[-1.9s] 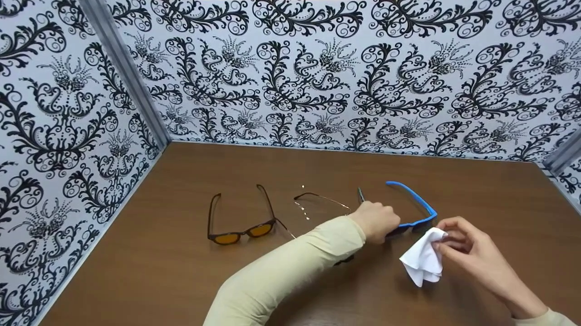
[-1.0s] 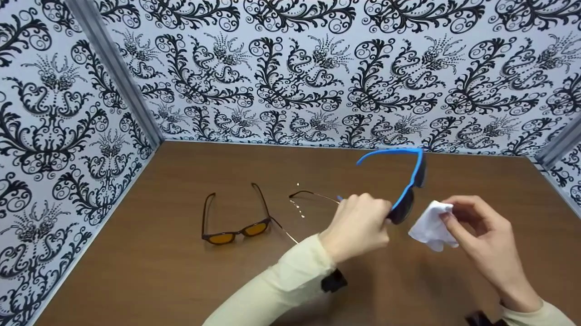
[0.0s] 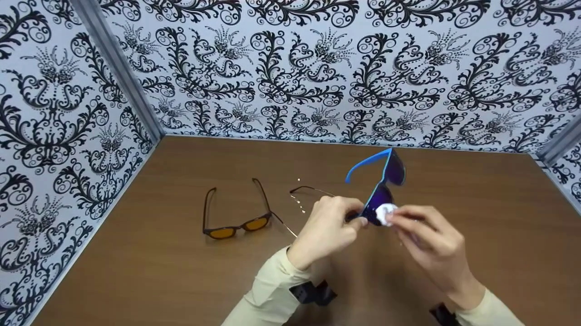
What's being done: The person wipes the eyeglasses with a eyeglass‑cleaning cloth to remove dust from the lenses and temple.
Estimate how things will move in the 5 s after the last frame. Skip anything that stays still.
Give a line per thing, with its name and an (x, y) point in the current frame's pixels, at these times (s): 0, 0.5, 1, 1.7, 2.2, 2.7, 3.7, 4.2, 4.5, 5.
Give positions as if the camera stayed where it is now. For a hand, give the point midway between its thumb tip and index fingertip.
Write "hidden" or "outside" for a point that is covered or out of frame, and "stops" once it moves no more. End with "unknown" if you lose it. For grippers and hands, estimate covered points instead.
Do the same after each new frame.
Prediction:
blue-framed sunglasses: (383, 183) (384, 189) (382, 197) (378, 194) (382, 192) (378, 184) (374, 182) (379, 191) (387, 199) (373, 194)
white cleaning cloth: (386, 215) (372, 225) (368, 224) (364, 228) (367, 206) (377, 196) (359, 211) (408, 197) (405, 178) (400, 194)
left hand: (368, 223) (360, 227) (358, 235) (357, 231) (359, 229) (352, 219) (352, 215) (356, 222) (360, 226) (347, 221)
right hand: (394, 224) (383, 234) (380, 233) (375, 236) (374, 216) (381, 204) (369, 217) (408, 193) (409, 183) (401, 194)

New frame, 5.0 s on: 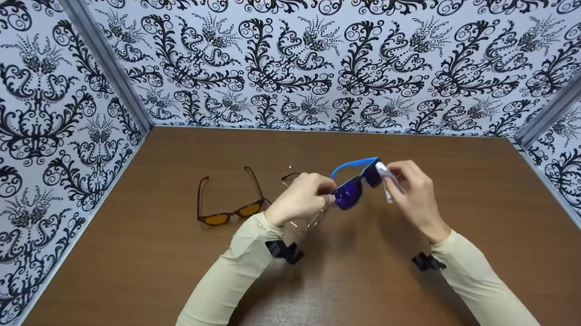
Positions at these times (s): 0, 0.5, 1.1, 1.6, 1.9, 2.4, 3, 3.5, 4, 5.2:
blue-framed sunglasses: (360, 177) (365, 174) (365, 176) (369, 182) (367, 179) (369, 184) (368, 158) (379, 155) (380, 159) (376, 182)
white cleaning cloth: (386, 177) (376, 181) (374, 175) (386, 173) (378, 185) (380, 184) (376, 202) (377, 194) (376, 189) (358, 188)
left hand: (336, 202) (339, 198) (339, 199) (340, 203) (337, 203) (339, 206) (345, 189) (361, 192) (356, 193) (353, 207)
right hand: (387, 176) (381, 183) (379, 179) (388, 175) (383, 187) (383, 185) (385, 200) (388, 193) (382, 190) (364, 193)

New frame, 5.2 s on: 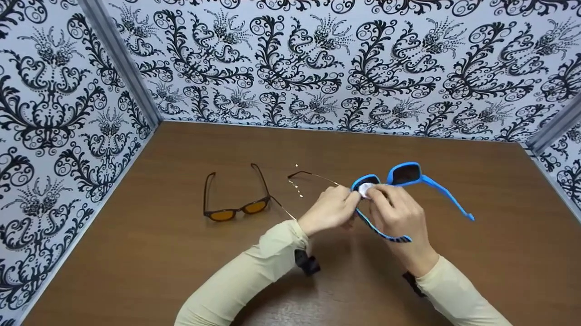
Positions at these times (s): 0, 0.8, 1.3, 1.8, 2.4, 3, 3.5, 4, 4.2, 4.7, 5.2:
blue-framed sunglasses: (384, 183) (386, 182) (386, 182) (383, 186) (382, 188) (376, 191) stops
white cleaning cloth: (366, 189) (366, 189) (369, 190) (367, 194) (365, 196) (377, 193) (381, 205) (396, 188) (384, 198) (391, 193) (394, 189)
left hand: (359, 208) (362, 213) (362, 216) (357, 217) (356, 220) (349, 217) (348, 219) (348, 219) (349, 218) stops
right hand: (372, 194) (373, 194) (378, 192) (374, 196) (371, 199) (385, 199) (390, 196) (403, 186) (395, 190) (398, 187) (401, 183)

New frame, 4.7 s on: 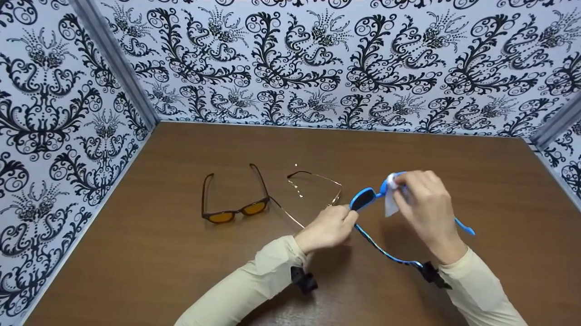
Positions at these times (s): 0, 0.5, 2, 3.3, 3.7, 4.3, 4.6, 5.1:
blue-framed sunglasses: (379, 195) (378, 193) (377, 181) (373, 189) (367, 191) (361, 192) (349, 182) (344, 183)
white cleaning cloth: (392, 193) (395, 189) (383, 191) (400, 196) (417, 200) (405, 195) (404, 211) (404, 226)
left hand: (353, 222) (353, 222) (359, 216) (353, 224) (344, 225) (337, 222) (331, 214) (326, 215)
right hand: (400, 187) (402, 182) (394, 184) (404, 181) (418, 181) (414, 188) (407, 207) (413, 213)

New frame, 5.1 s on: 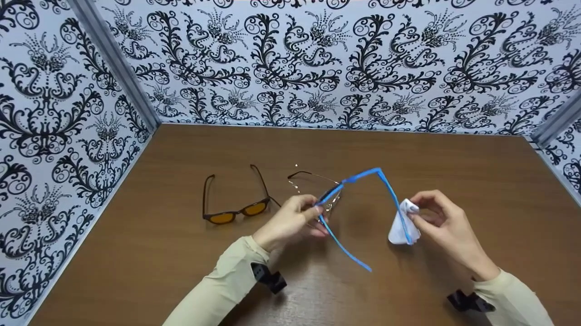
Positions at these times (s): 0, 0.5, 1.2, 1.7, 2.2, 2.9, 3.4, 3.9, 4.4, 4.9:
blue-framed sunglasses: (344, 183) (359, 199) (330, 170) (337, 174) (339, 177) (354, 195) (349, 185) (336, 173) (342, 181) (350, 194)
white cleaning cloth: (404, 225) (399, 204) (401, 236) (397, 228) (398, 225) (388, 205) (392, 215) (392, 228) (391, 222) (391, 210)
left hand: (327, 214) (334, 227) (315, 204) (321, 206) (323, 212) (333, 225) (329, 217) (319, 205) (322, 211) (331, 225)
right hand: (413, 212) (413, 194) (410, 230) (405, 225) (405, 217) (396, 197) (396, 209) (396, 221) (399, 213) (400, 201)

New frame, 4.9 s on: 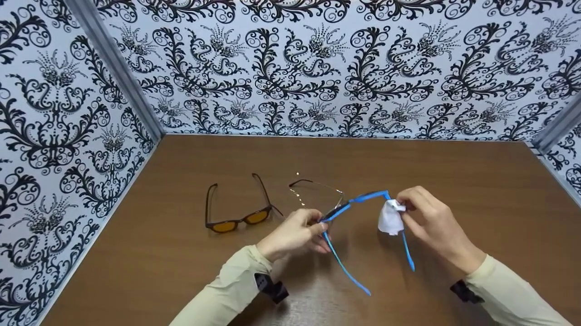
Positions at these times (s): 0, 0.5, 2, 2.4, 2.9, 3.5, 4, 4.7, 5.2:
blue-framed sunglasses: (350, 202) (352, 203) (357, 193) (364, 194) (371, 192) (369, 190) (357, 181) (355, 179) (360, 181)
white cleaning cloth: (391, 217) (393, 223) (353, 260) (352, 245) (354, 226) (358, 233) (380, 259) (366, 253) (348, 234)
left hand: (331, 232) (331, 232) (336, 222) (341, 222) (348, 219) (348, 217) (338, 210) (339, 209) (345, 216)
right hand: (400, 208) (399, 214) (364, 258) (358, 242) (359, 223) (363, 239) (389, 261) (382, 255) (353, 236)

